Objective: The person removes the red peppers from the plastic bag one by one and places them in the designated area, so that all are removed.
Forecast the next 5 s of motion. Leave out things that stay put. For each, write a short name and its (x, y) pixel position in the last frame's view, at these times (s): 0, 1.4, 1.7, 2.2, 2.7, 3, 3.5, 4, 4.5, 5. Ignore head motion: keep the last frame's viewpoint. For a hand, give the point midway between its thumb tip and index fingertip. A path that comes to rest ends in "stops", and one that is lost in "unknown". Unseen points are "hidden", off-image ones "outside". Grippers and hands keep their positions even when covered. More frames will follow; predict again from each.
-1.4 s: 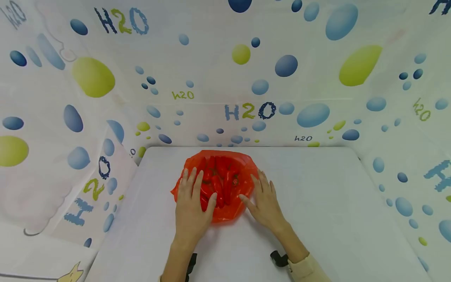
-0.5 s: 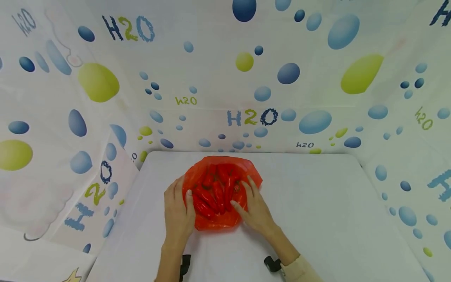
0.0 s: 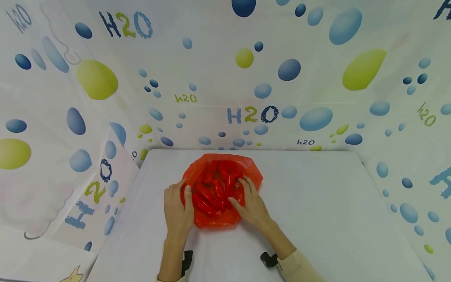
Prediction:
red chili pepper: (230, 188) (230, 186) (232, 186) (235, 184) (240, 180) (249, 176) (258, 176) (274, 175) (284, 176) (292, 177)
right hand: (229, 188) (226, 191) (229, 191) (233, 189) (239, 186) (246, 181) (256, 181) (272, 179) (282, 179) (290, 179)

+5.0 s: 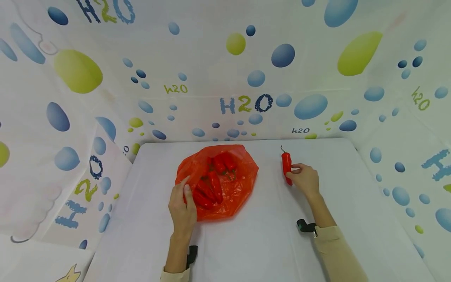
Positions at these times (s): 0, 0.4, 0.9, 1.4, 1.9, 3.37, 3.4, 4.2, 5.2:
right hand: (285, 169) (286, 170) (288, 169) (289, 167) (279, 161) (231, 180) (230, 181) (218, 190) (213, 193)

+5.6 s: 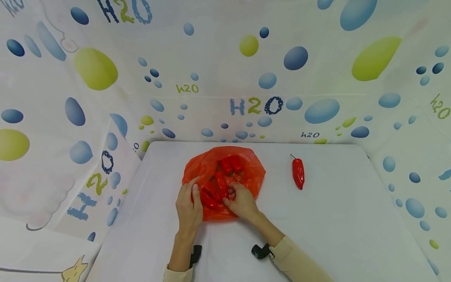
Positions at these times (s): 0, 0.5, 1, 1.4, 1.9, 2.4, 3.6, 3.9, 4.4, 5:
red chili pepper: (221, 184) (223, 183) (223, 182) (222, 187) (222, 187) (223, 186) (229, 180) (233, 179) (237, 178) (243, 176)
right hand: (220, 193) (221, 189) (222, 193) (223, 197) (223, 198) (225, 197) (234, 193) (236, 192) (242, 191) (247, 190)

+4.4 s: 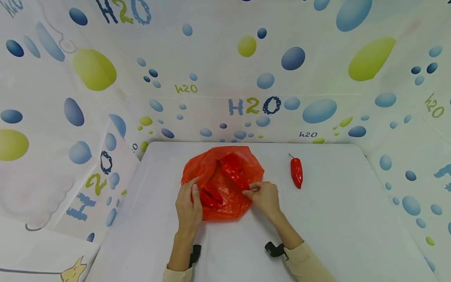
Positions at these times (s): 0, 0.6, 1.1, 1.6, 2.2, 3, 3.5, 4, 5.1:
red chili pepper: (236, 177) (242, 176) (252, 174) (259, 171) (270, 169) (280, 169) (288, 169) stops
right hand: (241, 191) (246, 189) (254, 189) (261, 187) (270, 185) (279, 186) (284, 186) stops

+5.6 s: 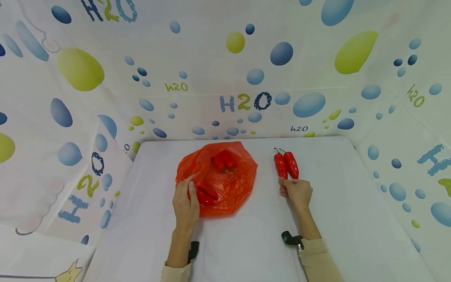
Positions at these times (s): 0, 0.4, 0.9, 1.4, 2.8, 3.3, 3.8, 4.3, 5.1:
right hand: (276, 180) (274, 176) (263, 170) (245, 172) (213, 190) (210, 191) (207, 192) stops

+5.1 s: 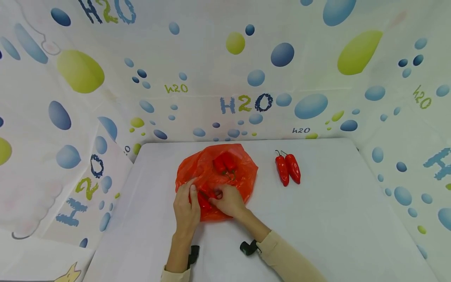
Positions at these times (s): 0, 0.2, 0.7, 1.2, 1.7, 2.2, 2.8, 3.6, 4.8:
slim red chili pepper: (207, 192) (208, 192) (209, 190) (211, 190) (213, 188) (216, 187) (219, 185) (225, 179) (235, 179)
right hand: (205, 195) (205, 195) (207, 194) (209, 193) (212, 193) (215, 192) (219, 191) (226, 188) (237, 189)

